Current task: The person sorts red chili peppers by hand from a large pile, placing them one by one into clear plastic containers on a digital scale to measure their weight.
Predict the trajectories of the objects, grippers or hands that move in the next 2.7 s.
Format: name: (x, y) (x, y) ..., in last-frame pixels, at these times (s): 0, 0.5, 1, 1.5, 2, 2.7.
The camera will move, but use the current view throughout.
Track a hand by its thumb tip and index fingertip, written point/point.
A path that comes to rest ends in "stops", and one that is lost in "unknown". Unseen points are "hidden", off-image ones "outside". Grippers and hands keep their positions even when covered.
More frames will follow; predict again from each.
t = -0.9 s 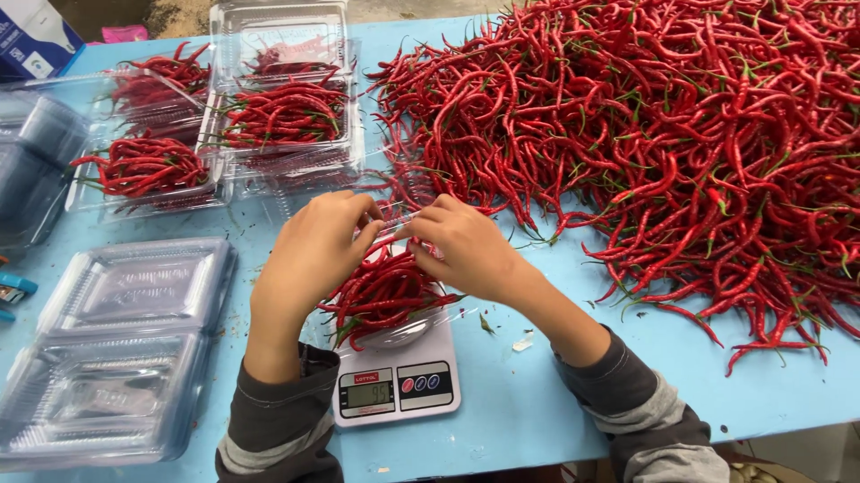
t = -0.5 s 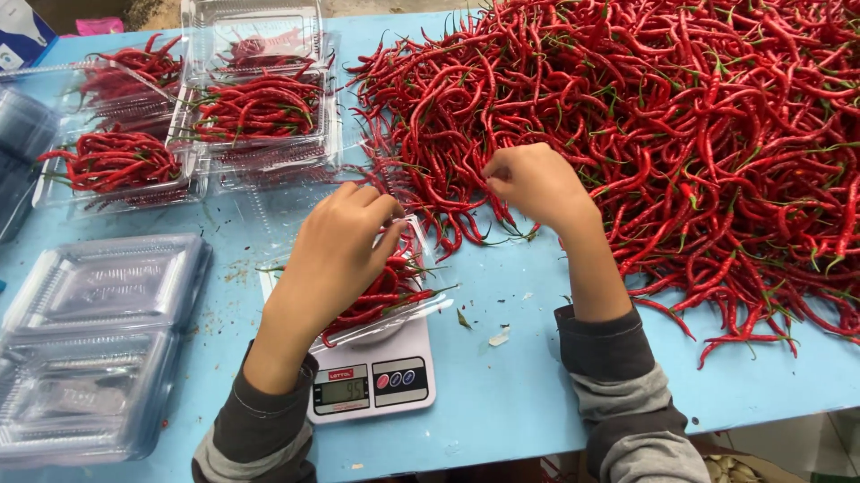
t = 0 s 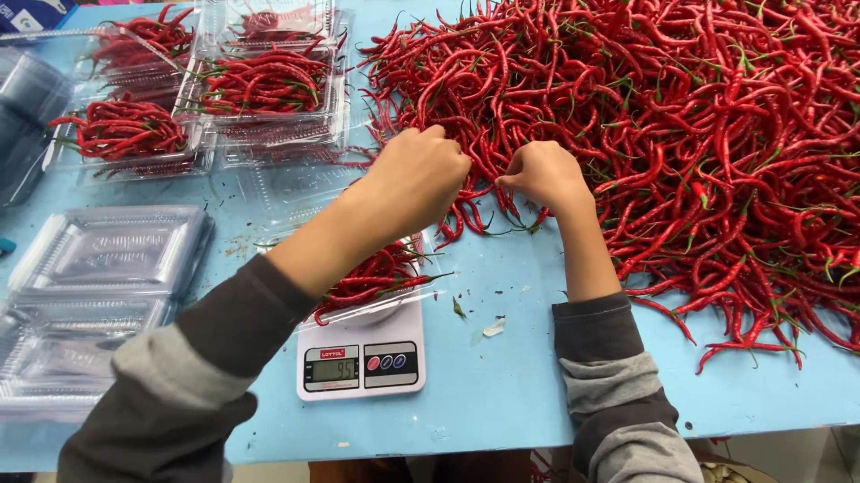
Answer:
small bunch of red chili peppers: hidden (510, 168) (512, 165) (523, 152) (519, 154) (421, 194)
left hand: (447, 183)/(447, 178) (483, 170)/(487, 172) (486, 169)/(491, 173) (483, 158)/(503, 145) (485, 164)/(499, 151) (349, 210)/(372, 212)
right hand: (503, 184)/(510, 182) (493, 188)/(512, 184) (496, 193)/(514, 190) (507, 170)/(516, 158) (518, 170)/(516, 153) (414, 214)/(395, 183)

